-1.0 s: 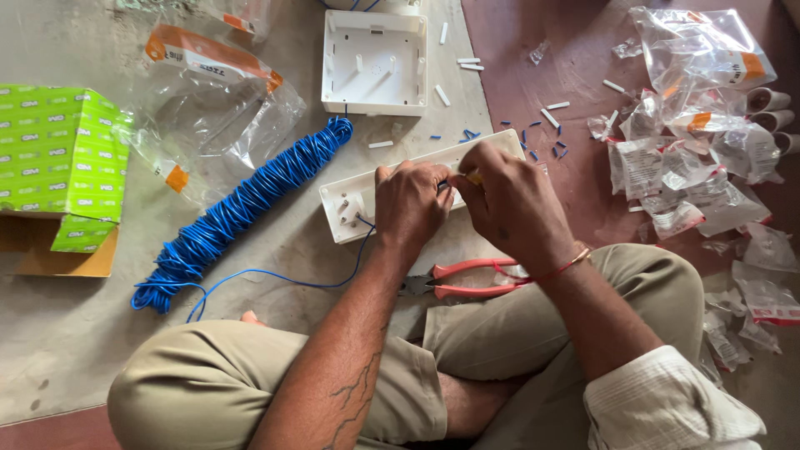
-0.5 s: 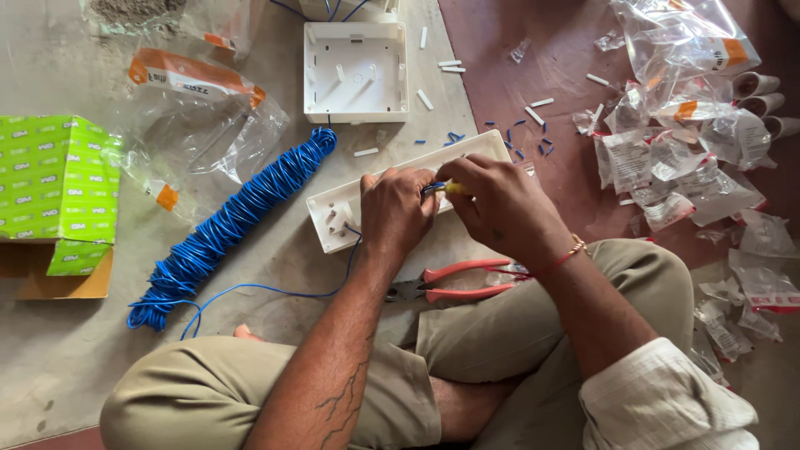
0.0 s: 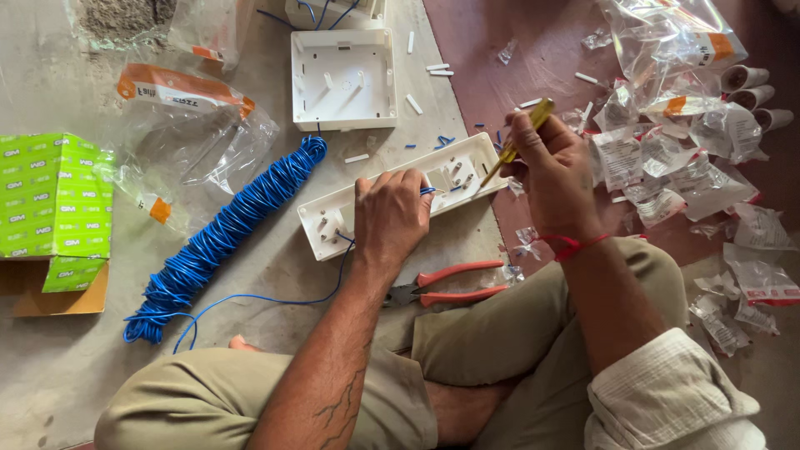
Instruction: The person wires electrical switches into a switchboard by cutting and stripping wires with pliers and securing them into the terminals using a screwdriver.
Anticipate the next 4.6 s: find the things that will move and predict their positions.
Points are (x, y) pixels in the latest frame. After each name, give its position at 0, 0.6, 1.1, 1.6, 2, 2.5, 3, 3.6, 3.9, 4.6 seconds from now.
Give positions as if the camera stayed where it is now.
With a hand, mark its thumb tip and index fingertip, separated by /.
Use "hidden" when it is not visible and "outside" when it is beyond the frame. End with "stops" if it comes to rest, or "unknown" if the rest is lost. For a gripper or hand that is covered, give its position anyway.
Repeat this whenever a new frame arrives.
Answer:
yellow-handled screwdriver: (518, 141) (475, 174) (440, 186) (435, 188) (433, 186) (432, 184) (437, 185) (449, 182) stops
left hand: (429, 195)/(420, 190) (440, 175)/(417, 185) (406, 166)/(405, 159) (411, 170)/(409, 167) (409, 171)/(410, 170) (411, 171)/(410, 169) (411, 172)/(412, 172) (421, 179)/(416, 179) stops
right hand: (523, 119)/(509, 120) (458, 189)/(478, 182) (438, 199)/(439, 183) (434, 200)/(436, 186) (435, 200)/(429, 186) (435, 194)/(433, 184) (431, 198)/(438, 189) (435, 187)/(450, 187) (448, 200)/(433, 182) (444, 199)/(433, 184)

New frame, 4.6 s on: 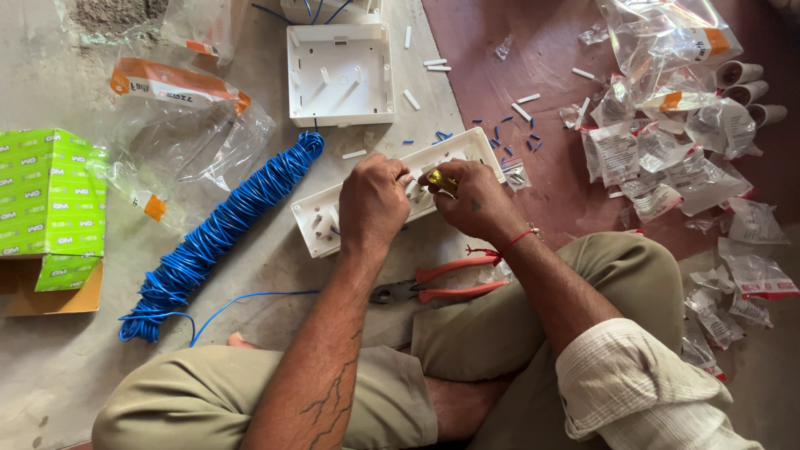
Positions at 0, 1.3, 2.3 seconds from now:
yellow-handled screwdriver: (439, 181) (439, 176) (423, 189)
loose blue wire strand: (299, 292) (301, 291) (283, 301)
left hand: (408, 175)/(406, 172) (410, 183)/(419, 187) (399, 185)/(408, 170)

